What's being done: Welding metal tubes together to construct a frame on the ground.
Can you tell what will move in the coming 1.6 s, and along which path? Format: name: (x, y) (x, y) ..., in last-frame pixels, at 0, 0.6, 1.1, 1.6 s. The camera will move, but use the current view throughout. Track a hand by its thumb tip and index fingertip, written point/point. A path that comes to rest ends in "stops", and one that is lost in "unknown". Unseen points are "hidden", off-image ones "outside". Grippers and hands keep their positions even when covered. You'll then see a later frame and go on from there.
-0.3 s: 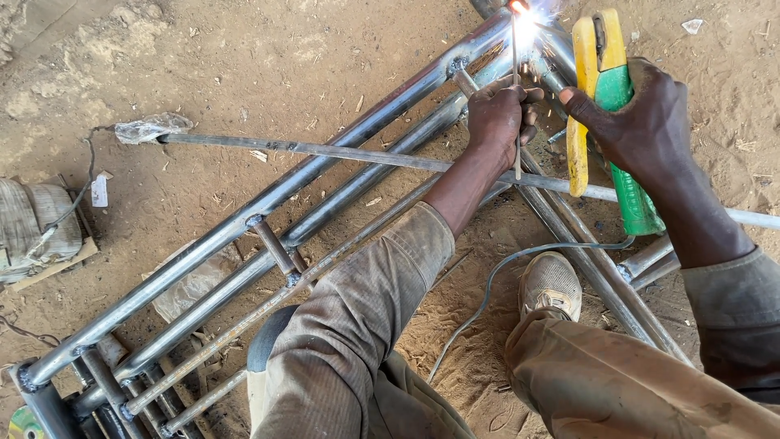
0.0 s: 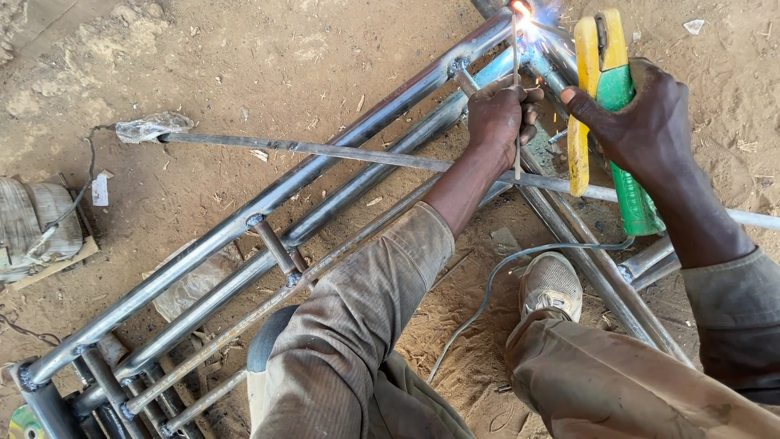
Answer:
yellow and green electrode holder: (606, 104) (578, 131) (575, 134) (572, 135)
thin metal filler rod: (516, 80) (463, 44) (414, 10) hidden
left hand: (521, 96)/(534, 93) (403, 15)/outside (419, 22)/outside (422, 23)/(424, 4)
right hand: (564, 89)/(606, 105) (544, 123)/(570, 140) (543, 123)/(554, 136) (541, 123)/(553, 137)

